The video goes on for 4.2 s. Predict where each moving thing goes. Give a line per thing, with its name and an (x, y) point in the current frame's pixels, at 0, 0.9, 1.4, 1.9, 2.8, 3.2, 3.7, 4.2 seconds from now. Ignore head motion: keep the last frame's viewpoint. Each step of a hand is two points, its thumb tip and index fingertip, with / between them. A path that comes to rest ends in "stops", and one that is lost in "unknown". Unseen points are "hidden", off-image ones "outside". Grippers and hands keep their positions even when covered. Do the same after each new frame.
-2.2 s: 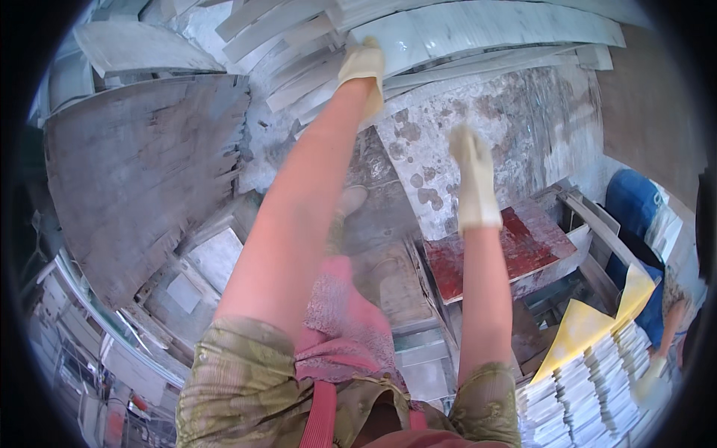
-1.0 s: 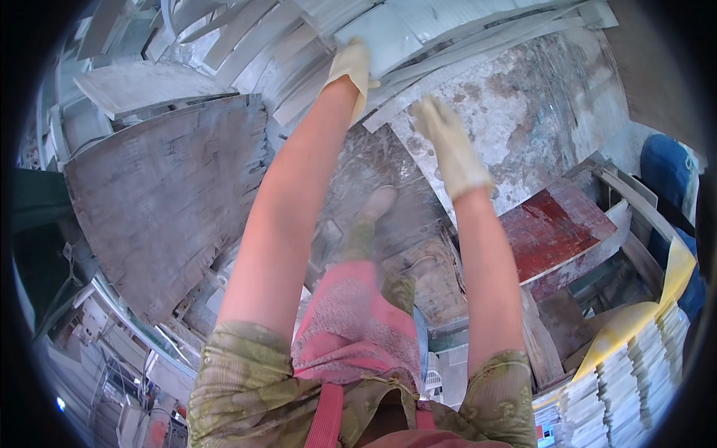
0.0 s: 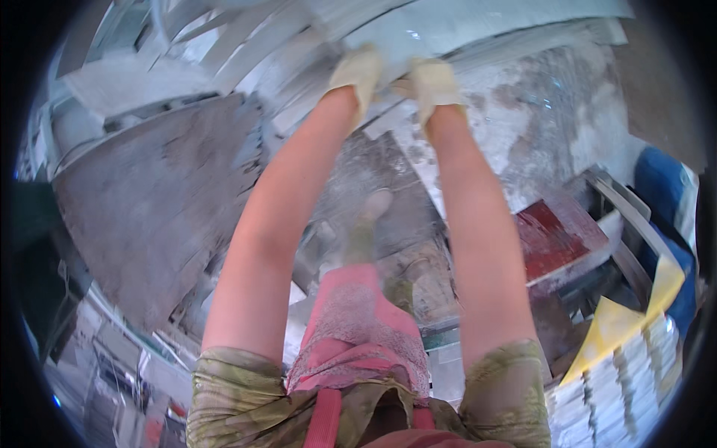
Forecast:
small white marble tile stack: hidden hidden hidden hidden hidden (479, 415) (487, 415) (494, 413)
left hand: (373, 49)/(374, 61) (474, 398)/(485, 378) outside/(495, 424) (497, 443)/(497, 433) (505, 438)/(494, 434) (504, 426)/(496, 424) (505, 426)/(498, 422) (506, 419)/(500, 417)
right hand: (394, 64)/(395, 68) (471, 390)/(467, 377) (494, 434)/(489, 427) (485, 426)/(487, 418) (459, 427)/(464, 428) (470, 414)/(482, 420) (477, 415)/(488, 418) (490, 413)/(497, 414)

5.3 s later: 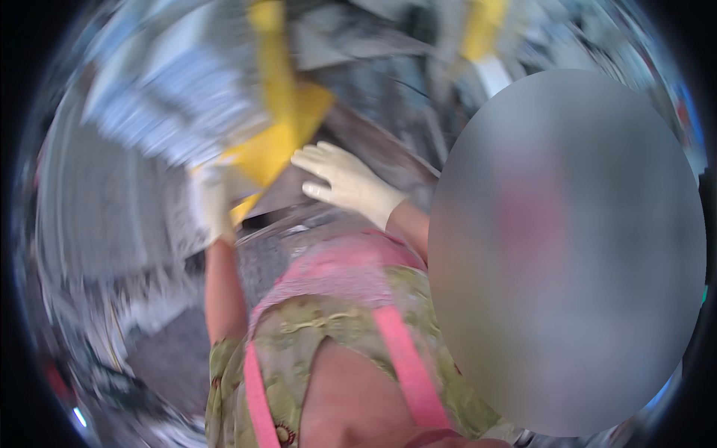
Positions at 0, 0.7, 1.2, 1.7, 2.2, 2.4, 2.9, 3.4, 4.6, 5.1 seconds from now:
small white marble tile stack: (213, 179) (221, 183) (225, 178) (233, 181) (226, 172) (229, 179) (220, 191) (218, 192) (220, 185) (225, 185)
small white marble tile: hidden (523, 142) (503, 99) (391, 122) (243, 174) hidden hidden hidden hidden hidden
small white marble tile: hidden hidden hidden hidden hidden hidden (489, 74) (490, 91) (510, 132) (509, 95)
left hand: (222, 171)/(222, 169) (225, 164)/(215, 164) (227, 165)/(220, 174) (226, 169)/(228, 175) (229, 156)/(235, 175) (236, 168)/(222, 180) (211, 186)/(204, 191) (211, 184)/(204, 186) (214, 181)/(208, 178) (231, 176)/(225, 188)
right hand: (317, 181)/(305, 156) (518, 149)/(523, 131) (507, 127)/(505, 97) (397, 115)/(394, 109) (227, 192)/(227, 161) (257, 193)/(251, 163) (483, 80)/(503, 79) (479, 91)/(504, 82) (511, 156)/(515, 128) (497, 111)/(504, 110)

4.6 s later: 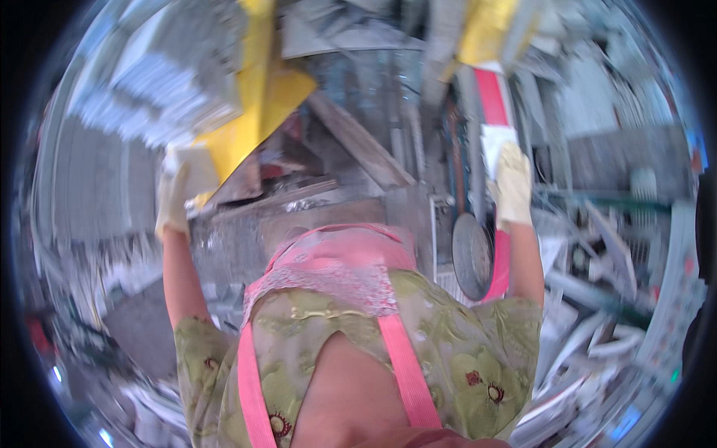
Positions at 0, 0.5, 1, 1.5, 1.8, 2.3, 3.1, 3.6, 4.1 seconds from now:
small white marble tile stack: (193, 168) (195, 169) (189, 156) (197, 162) (192, 150) (149, 194) (94, 222) (76, 110) (75, 71)
small white marble tile: (500, 149) (502, 109) (213, 151) (213, 170) hidden hidden hidden hidden hidden
left hand: (186, 164)/(183, 159) (198, 162)/(196, 171) (194, 156)/(190, 164) (203, 147)/(198, 169) (208, 155)/(202, 165) (145, 200)/(149, 206) (93, 224)/(90, 230) (73, 119)/(71, 113) (69, 78)/(72, 70)
right hand: (496, 174)/(506, 145) (485, 124)/(495, 124) (204, 148)/(214, 144) (210, 186)/(220, 148) (214, 181)/(224, 158) (179, 172)/(175, 160) (136, 139)/(141, 144) (127, 90)/(130, 95) (126, 83)/(128, 88)

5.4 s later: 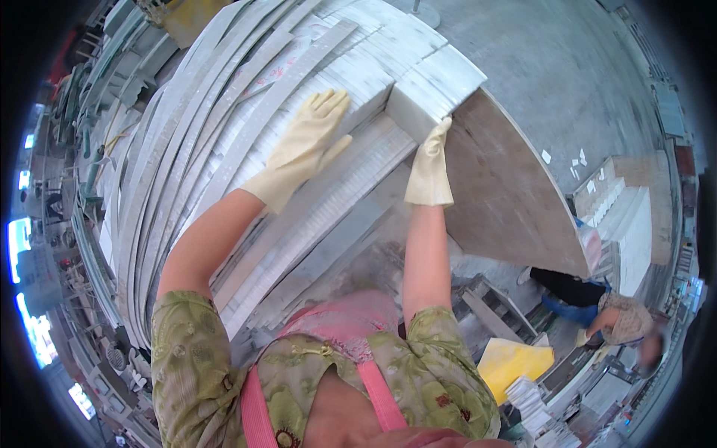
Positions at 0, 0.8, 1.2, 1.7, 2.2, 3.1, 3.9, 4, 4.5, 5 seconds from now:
left hand: (346, 135)/(345, 97) (350, 131)/(349, 99) (350, 131)/(350, 99) (350, 132)/(350, 98) (350, 130)/(350, 97) (349, 128)/(350, 96) (350, 129)/(352, 96) (350, 129)/(353, 97) (358, 125)/(355, 113) (168, 224)/(158, 219)
right hand: (447, 120)/(445, 110) (438, 64)/(447, 35) (466, 109)/(456, 97) (422, 7)/outside (471, 75)/(485, 63) (446, 107)/(449, 113) (446, 57)/(461, 42) (455, 52)/(469, 37) (458, 58)/(470, 52) (377, 216)/(373, 206)

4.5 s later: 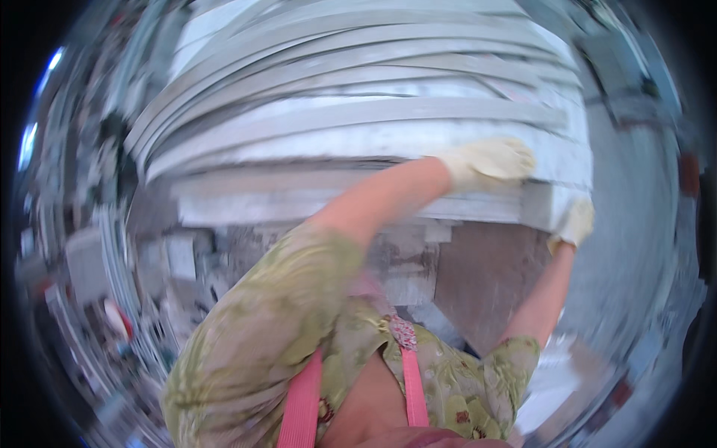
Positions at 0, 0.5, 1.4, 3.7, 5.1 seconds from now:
long thin gray marble strip: hidden hidden (272, 18) (119, 181) (248, 171)
left hand: (520, 184)/(524, 174) (321, 80)/(320, 66) (209, 51)/(210, 38) (140, 122)/(139, 103) (168, 253)/(177, 232)
right hand: (579, 196)/(586, 198) (469, 244)/(466, 232) (404, 340)/(402, 331) (399, 275)/(392, 261) (264, 138)/(269, 124)

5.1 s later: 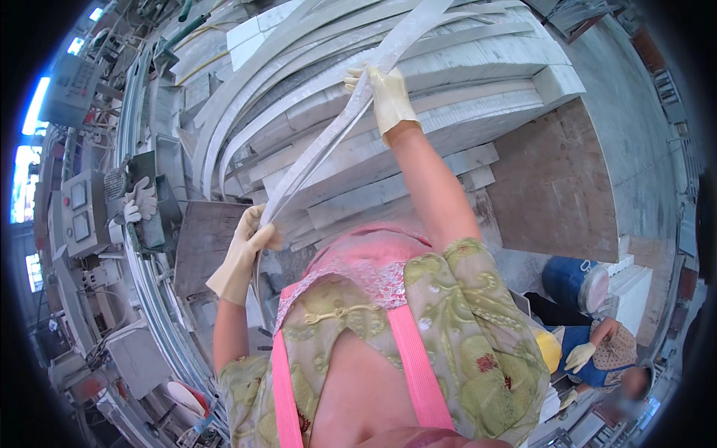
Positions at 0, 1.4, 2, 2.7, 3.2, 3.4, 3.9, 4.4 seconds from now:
long thin gray marble strip: (345, 118) (385, 83) (389, 21) (369, 9) (357, 22) (365, 23) stops
long thin pale marble strip: hidden hidden hidden hidden (380, 43) (394, 55) (393, 49) (389, 45)
left hand: (272, 225)/(270, 212) (297, 196)/(284, 151) (298, 125)/(283, 74) (277, 56)/(278, 22) (278, 52)/(272, 29) (309, 85)/(302, 62) (309, 92)/(311, 80) (298, 82)/(303, 67)
right hand: (372, 67)/(361, 68) (459, 25)/(459, 24) outside outside outside (476, 13)/(469, 22) (479, 10)/(466, 18) (476, 14)/(463, 21)

